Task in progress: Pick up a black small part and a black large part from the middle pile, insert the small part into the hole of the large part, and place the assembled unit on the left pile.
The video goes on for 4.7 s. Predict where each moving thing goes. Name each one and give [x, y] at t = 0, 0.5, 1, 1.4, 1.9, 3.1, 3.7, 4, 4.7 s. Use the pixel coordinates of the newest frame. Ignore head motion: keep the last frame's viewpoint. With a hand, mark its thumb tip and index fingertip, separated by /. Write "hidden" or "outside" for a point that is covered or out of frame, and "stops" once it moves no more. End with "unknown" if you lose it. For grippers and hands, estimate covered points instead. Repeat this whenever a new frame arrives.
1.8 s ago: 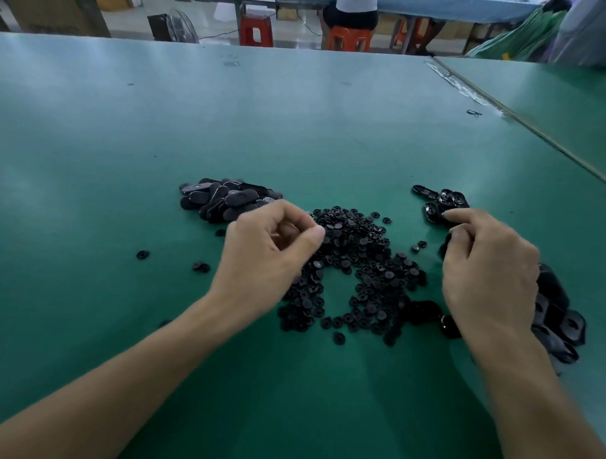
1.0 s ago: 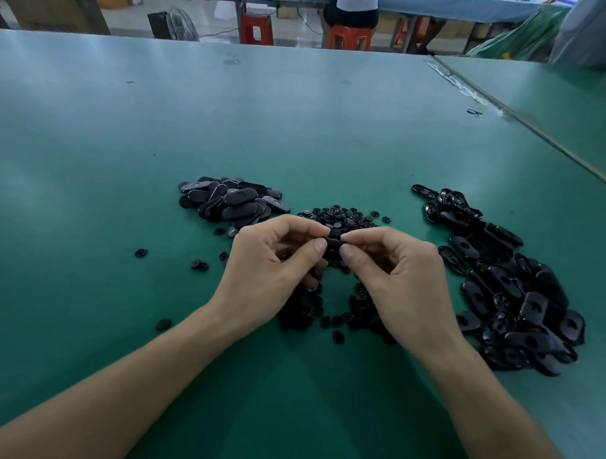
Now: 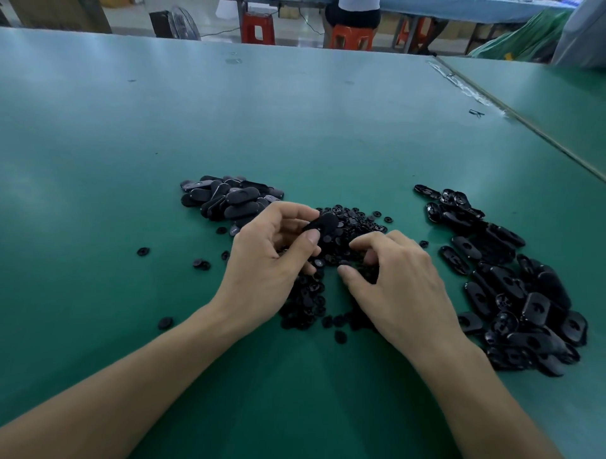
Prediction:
black oblong plastic shell: [321, 225] [325, 231] [329, 237] [329, 240] [328, 245] [329, 243] [327, 248] [334, 238] [329, 245]
small black round button: hidden [358, 264] [350, 238] [341, 238] hidden hidden hidden hidden hidden
left hand: [314, 232]/[318, 217] [314, 234]/[325, 223] [320, 242]/[330, 222] [325, 248]/[335, 228] [326, 253]/[337, 234] [329, 251]/[337, 229] [331, 255]/[338, 238] [323, 245]/[328, 229] [326, 248]/[335, 233]
right hand: [340, 260]/[346, 246] [349, 257]/[346, 261] [356, 237]/[349, 236] [339, 244]/[341, 237] [335, 251]/[336, 248] [339, 249]/[338, 249] [335, 254]/[332, 251] [358, 235]/[357, 236] [336, 251]/[333, 246]

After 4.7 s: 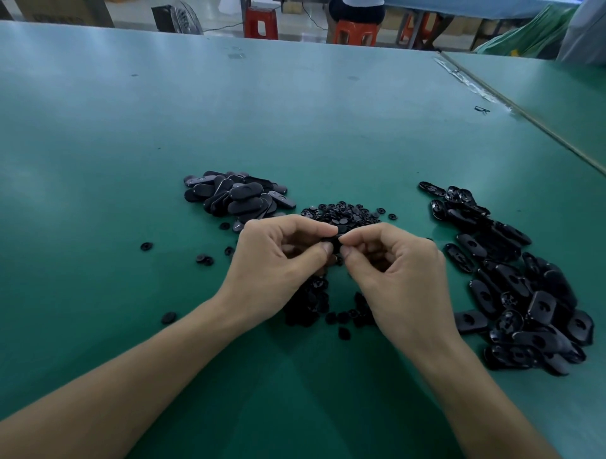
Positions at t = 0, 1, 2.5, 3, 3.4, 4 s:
black oblong plastic shell: [332, 242] [328, 246] [328, 242] [334, 245] [334, 246] [284, 200]
left hand: [329, 246]/[338, 230] [329, 253]/[340, 237] [333, 249]/[335, 237] [338, 255]/[339, 232] [336, 257]/[339, 239] [277, 193]/[283, 182]
right hand: [339, 248]/[336, 243] [339, 253]/[332, 247] [341, 249]/[342, 239] [342, 254]/[343, 244] [343, 252]/[345, 251] [444, 255]/[443, 244]

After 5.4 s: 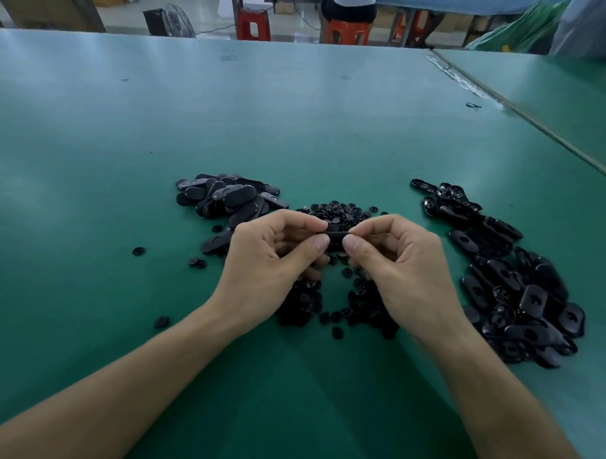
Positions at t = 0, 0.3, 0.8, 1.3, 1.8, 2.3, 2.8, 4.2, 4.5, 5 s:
black oblong plastic shell: [336, 240] [333, 241] [328, 231] [311, 220] [327, 233] [325, 238] [326, 242] [316, 245] [320, 246] [326, 243]
small black round button: hidden hidden hidden hidden [357, 238] [337, 237] hidden hidden hidden hidden
left hand: [324, 241]/[325, 229] [320, 239]/[326, 225] [329, 244]/[322, 213] [313, 230]/[323, 212] [319, 239]/[326, 222] [320, 246]/[329, 224] [327, 252]/[333, 231] [324, 249]/[331, 236] [325, 250]/[334, 234] [327, 252]/[330, 231]
right hand: [343, 237]/[349, 236] [343, 241]/[342, 235] [339, 241]/[341, 239] [337, 267]/[344, 268] [361, 231]/[357, 243] [335, 247]/[331, 234] [339, 244]/[333, 240] [331, 254]/[324, 250] [332, 252]/[328, 243] [332, 253]/[335, 245]

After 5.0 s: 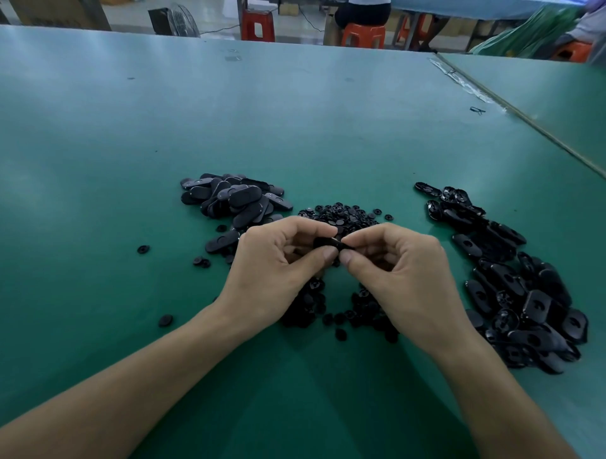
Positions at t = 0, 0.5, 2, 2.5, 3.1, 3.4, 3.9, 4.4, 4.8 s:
black oblong plastic shell: [331, 244] [328, 250] [264, 206] [257, 214] stops
black oblong plastic shell: hidden hidden [438, 235] [342, 246] [333, 235] [318, 225] [334, 232] [335, 238] [333, 239]
small black round button: hidden hidden hidden hidden hidden hidden [360, 254] [352, 237] [343, 236]
left hand: [333, 252]/[336, 232] [332, 258]/[334, 242] [263, 183]/[264, 181] [333, 246]/[335, 240] [342, 251]/[332, 223] [321, 236]/[330, 205] [324, 242]/[329, 227] [324, 247]/[334, 231] [327, 248]/[333, 228]
right hand: [338, 254]/[340, 246] [337, 256]/[339, 254] [439, 238]/[428, 214] [343, 252]/[345, 221] [345, 245]/[343, 237] [360, 252]/[358, 248] [361, 247]/[360, 256] [359, 237]/[349, 225] [343, 243]/[341, 234]

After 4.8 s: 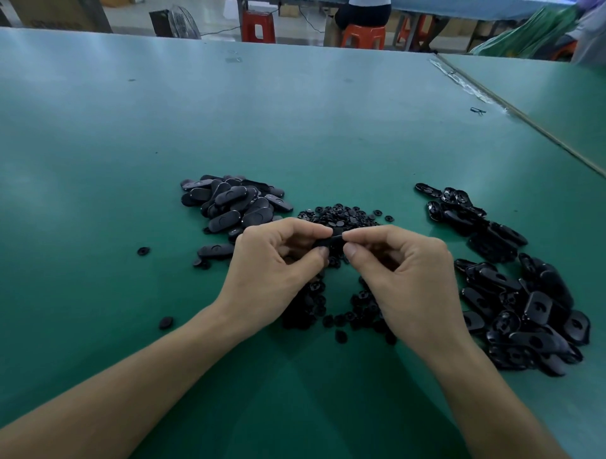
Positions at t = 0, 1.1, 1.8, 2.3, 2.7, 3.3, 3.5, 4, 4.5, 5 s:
black oblong plastic shell: [332, 242] [317, 245] [332, 243] [326, 245] [328, 246] [328, 243] [329, 243] [330, 247] [325, 253] [320, 250]
left hand: [327, 251]/[332, 232] [326, 251]/[329, 232] [323, 249]/[330, 233] [327, 253]/[331, 239] [327, 255]/[334, 241] [322, 250]/[327, 236] [328, 254]/[328, 240] [328, 256]/[333, 241] [332, 263]/[337, 246] [329, 258]/[334, 242]
right hand: [343, 246]/[341, 237] [330, 258]/[323, 240] [343, 245]/[336, 233] [334, 251]/[330, 243] [335, 253]/[335, 253] [344, 245]/[331, 237] [337, 250]/[336, 245] [337, 250]/[334, 246] [336, 259]/[335, 257] [338, 258]/[324, 241]

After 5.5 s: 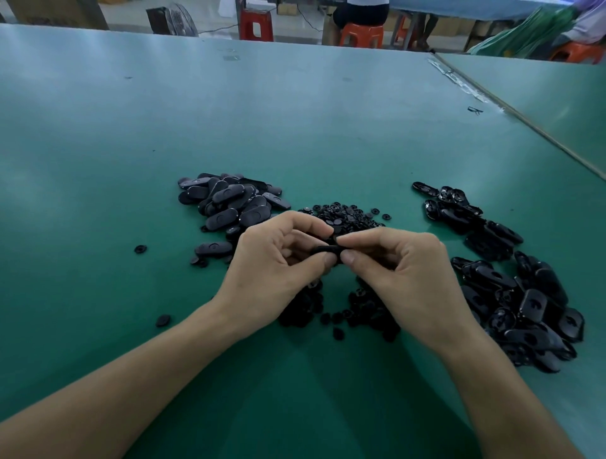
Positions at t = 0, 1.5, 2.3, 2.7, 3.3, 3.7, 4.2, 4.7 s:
left hand: [332, 260]/[332, 235] [320, 243]/[320, 228] [329, 259]/[333, 242] [329, 263]/[339, 247] [334, 257]/[344, 240] [330, 258]/[341, 245] stops
right hand: [340, 255]/[334, 241] [345, 239]/[338, 232] [335, 255]/[331, 254] [336, 257]/[351, 257] [340, 254]/[358, 249] [337, 257]/[360, 249] [339, 251]/[364, 243] [338, 250]/[361, 247]

